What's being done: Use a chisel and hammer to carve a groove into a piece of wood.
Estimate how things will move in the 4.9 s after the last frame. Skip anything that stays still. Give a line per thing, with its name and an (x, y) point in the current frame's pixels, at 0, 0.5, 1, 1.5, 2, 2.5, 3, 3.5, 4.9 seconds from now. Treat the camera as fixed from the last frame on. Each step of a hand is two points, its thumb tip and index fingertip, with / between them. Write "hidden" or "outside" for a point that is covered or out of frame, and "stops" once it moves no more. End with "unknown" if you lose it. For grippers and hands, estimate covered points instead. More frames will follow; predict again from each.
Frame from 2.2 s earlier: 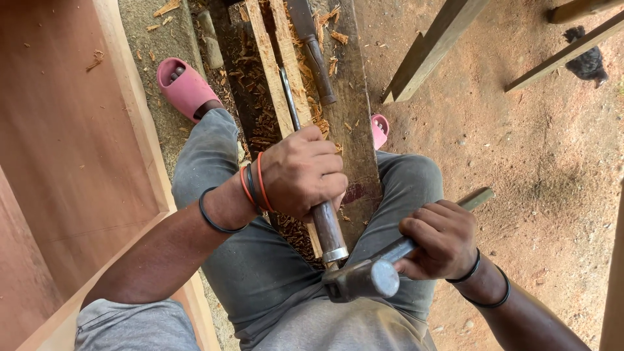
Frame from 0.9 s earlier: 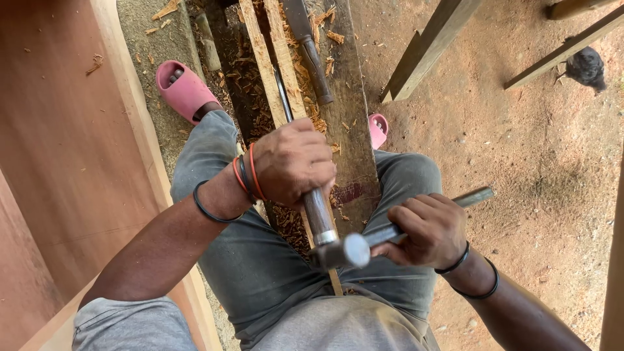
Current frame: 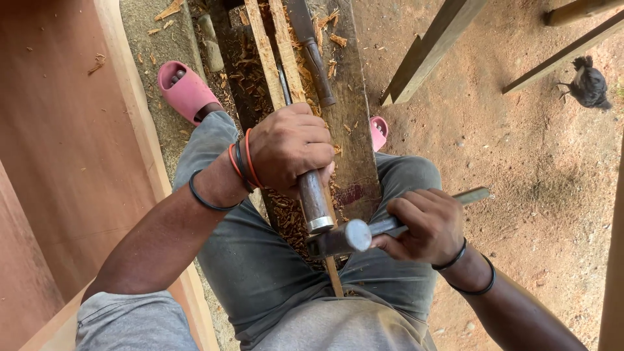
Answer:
narrow chisel with wooden handle: (300, 154) (302, 154) (302, 152) (300, 149) (297, 151) (299, 152) (301, 154) (297, 154) (160, 96)
claw hammer: (400, 223) (397, 228) (401, 224) (396, 216) (401, 226) (399, 220) (396, 219) (395, 230) (407, 203)
left hand: (333, 176)/(316, 169) (334, 170)/(315, 164) (333, 171)/(316, 165) (332, 170)/(313, 164) (324, 179)/(309, 174) (332, 166)/(315, 163) (334, 177)/(316, 171) (328, 181)/(312, 172) (234, 113)/(208, 132)
right hand: (364, 240)/(395, 213) (375, 247)/(394, 214) (378, 245)/(398, 211) (364, 239)/(392, 210) (378, 247)/(395, 214) (369, 244)/(393, 213) (365, 240)/(392, 211) (372, 260)/(391, 217) (391, 206)/(402, 205)

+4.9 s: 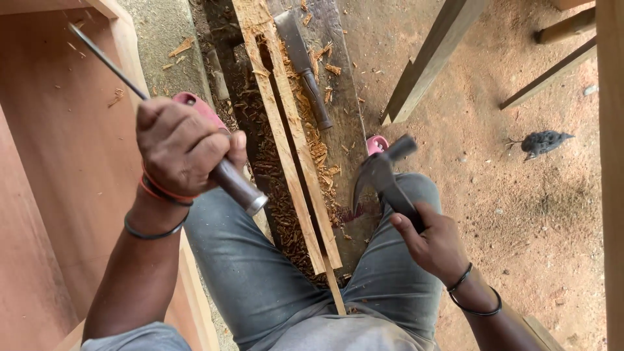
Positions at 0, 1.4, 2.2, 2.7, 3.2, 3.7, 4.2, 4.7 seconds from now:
narrow chisel with wooden handle: (175, 122) (211, 166) (202, 160) (326, 236) (337, 250) (337, 234) (334, 237) (334, 224)
claw hammer: (409, 214) (393, 228) stops
left hand: (242, 135)/(218, 153) (239, 153)/(225, 164) (235, 145)/(221, 161) (350, 268)/(348, 265) (363, 282)/(356, 273) (360, 264)/(359, 254) (360, 259)/(356, 249) (359, 255)/(358, 246)
right hand: (393, 218)/(405, 217) (344, 221)/(313, 156) (374, 165)/(388, 133) (384, 254)/(380, 230) (352, 304)/(355, 263) (340, 276)/(359, 243) (337, 288)/(362, 247) (337, 275)/(361, 237)

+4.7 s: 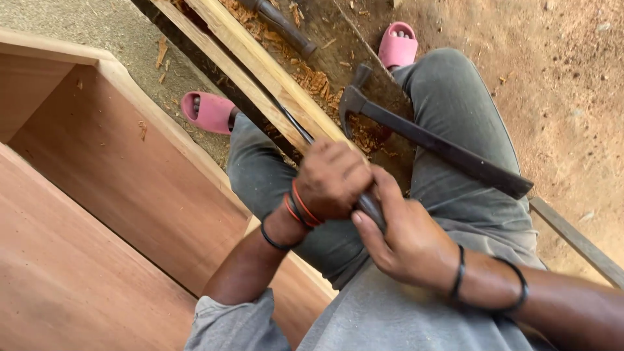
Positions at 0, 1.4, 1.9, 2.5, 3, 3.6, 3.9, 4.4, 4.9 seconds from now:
narrow chisel with wooden handle: (333, 168) (332, 171) (329, 172) (357, 191) (366, 203) (365, 208) (354, 192) (351, 182) (340, 178)
left hand: (375, 188)/(369, 179) (371, 181)/(362, 173) (363, 180)/(355, 174) (395, 221)/(388, 215) (398, 219)/(388, 213) (392, 213)/(382, 206) (389, 206)/(377, 199) (386, 209)/(376, 202) (372, 198)/(365, 189)
right hand: (359, 218)/(372, 167) (356, 221)/(369, 161) (353, 223)/(366, 162) (388, 249)/(399, 198) (391, 256)/(403, 204) (388, 256)/(397, 207) (376, 238)/(388, 189) (374, 227)/(383, 183) (359, 224)/(373, 176)

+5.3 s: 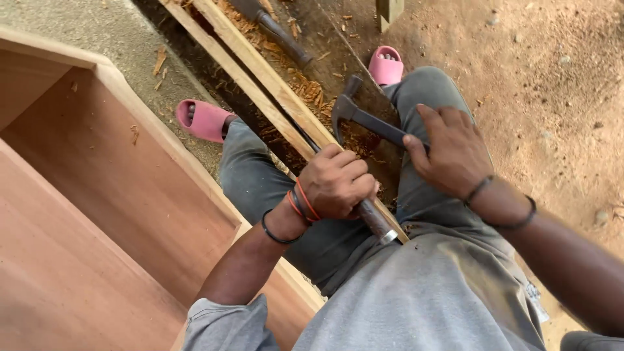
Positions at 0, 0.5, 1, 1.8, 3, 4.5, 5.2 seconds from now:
narrow chisel with wooden handle: (344, 185) (332, 162) (329, 159) (321, 149) (334, 166) stops
claw hammer: (409, 142) (469, 122) (454, 196) (453, 178) (457, 193) (455, 204) (455, 191)
left hand: (375, 185)/(356, 187) (366, 181)/(354, 177) (366, 173)/(353, 172) (362, 161)/(349, 162) (375, 175)/(355, 175) (376, 182)/(358, 177) (376, 184)/(357, 180)
right hand: (408, 138)/(422, 105) (458, 131)/(470, 116) (415, 193)/(451, 193) (417, 176)/(444, 179) (422, 186)/(452, 189) (419, 191)/(450, 192) (419, 186)/(452, 188)

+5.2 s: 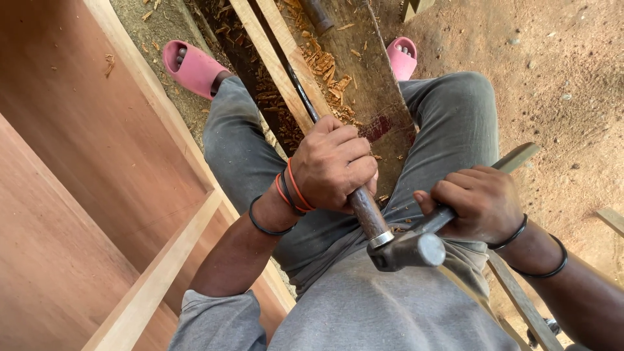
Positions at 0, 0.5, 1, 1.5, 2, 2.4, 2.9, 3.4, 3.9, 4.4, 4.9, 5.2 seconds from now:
narrow chisel with wooden handle: (336, 158) (335, 158) (326, 143) (336, 167) (327, 148) (324, 143) (273, 138) (229, 185) (235, 181) (378, 188) (352, 115) (310, 82)
claw hammer: (450, 210) (446, 211) (442, 207) (447, 225) (437, 221) (437, 204) (447, 192) (433, 176) (435, 181) (410, 184) stops
left hand: (379, 187)/(361, 180) (378, 185)/(360, 179) (369, 171)/(353, 164) (377, 191)/(358, 185) (367, 181)/(351, 169) (365, 172)/(347, 164) (330, 155)/(312, 172) (283, 183)/(260, 196) (292, 191)/(262, 194) (386, 225)/(414, 221) (241, 20)/(230, 2) outside/(179, 1)
right hand: (417, 196)/(450, 206) (415, 196)/(447, 205) (412, 192)/(443, 200) (416, 203)/(444, 210) (407, 203)/(437, 210) (405, 195)/(437, 202) (424, 187)/(445, 189) (401, 164)/(415, 139) (395, 145)/(406, 116) (390, 160)/(372, 173) (337, 92)/(335, 100) (289, 63)/(295, 65)

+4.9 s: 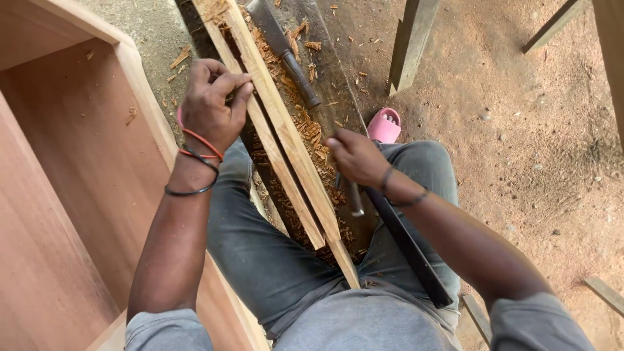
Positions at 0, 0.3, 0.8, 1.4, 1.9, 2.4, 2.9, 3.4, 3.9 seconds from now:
narrow chisel with wooden handle: (341, 161) (305, 134) (298, 134) (311, 137) stops
claw hammer: (395, 226) (395, 226) (395, 226) (395, 226) (395, 226) (397, 205) (401, 205) (425, 185) (346, 91)
wide flat chisel: (287, 56) (287, 56) (287, 56) (282, 53) (361, 223) (201, 244) (222, 70) (226, 67) (234, 76)
left hand: (250, 85)/(243, 73) (208, 60)/(204, 71) (199, 103)/(176, 94) (179, 50)/(120, 2) (400, 232)/(434, 215) (137, 189)/(145, 169) (264, 44)/(255, 59) (275, 53)/(263, 62) (275, 63)/(270, 65)
right hand: (328, 141)/(327, 148) (289, 118)/(293, 120) (293, 124)/(304, 127) (314, 87)/(319, 82) (409, 245)/(416, 215) (415, 261)/(429, 231) (398, 214)/(405, 202) (418, 206)/(435, 192) (390, 191)/(410, 136)

